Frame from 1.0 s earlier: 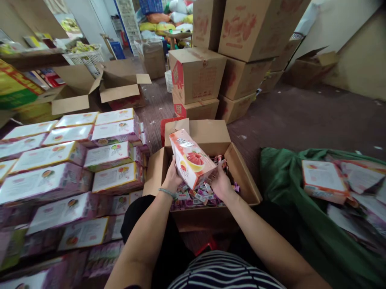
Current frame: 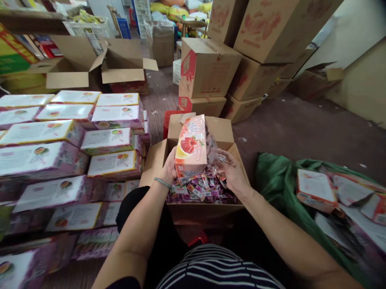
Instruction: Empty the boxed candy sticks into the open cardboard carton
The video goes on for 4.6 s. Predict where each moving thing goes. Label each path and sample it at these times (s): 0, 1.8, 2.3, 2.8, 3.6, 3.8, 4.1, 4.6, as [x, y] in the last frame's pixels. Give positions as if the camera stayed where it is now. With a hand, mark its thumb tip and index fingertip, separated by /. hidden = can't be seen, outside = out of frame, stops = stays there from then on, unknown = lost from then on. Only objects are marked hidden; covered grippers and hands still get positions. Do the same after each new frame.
orange-pink candy box with red fruit picture: [192, 148] [214, 151] [216, 159] [208, 162] [214, 179] [214, 178] [218, 179] [222, 164]
right hand: [214, 160]/[217, 153] [231, 167]/[246, 143] [227, 180]/[242, 157] [222, 186]/[233, 166] [224, 197]/[233, 183] [227, 196]/[234, 183] [226, 196]/[234, 183] [233, 189]/[243, 174]

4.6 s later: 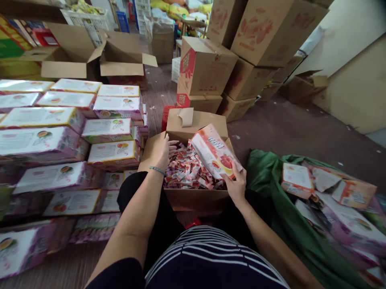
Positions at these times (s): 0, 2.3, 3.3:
orange-pink candy box with red fruit picture: [215, 153] [211, 146] [274, 159]
left hand: [166, 137]/[179, 144] [187, 144]/[185, 147] [160, 135]/[171, 141]
right hand: [224, 174]/[233, 162] [230, 177]/[237, 153] [274, 183]/[295, 171]

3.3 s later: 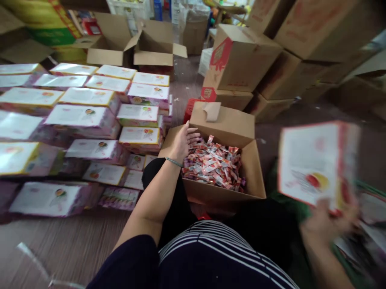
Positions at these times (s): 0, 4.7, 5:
left hand: [188, 121]/[198, 129] [201, 127]/[206, 128] [197, 126]/[207, 126]
right hand: [311, 192]/[342, 184] [252, 134]/[239, 140] [245, 157]/[241, 145]

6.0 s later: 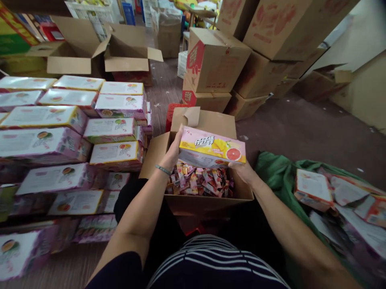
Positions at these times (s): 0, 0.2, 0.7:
pink and yellow grapefruit candy box: [212, 149] [221, 147] [229, 150]
right hand: [229, 161]/[227, 152] [238, 157]/[235, 143] [236, 176]/[260, 162]

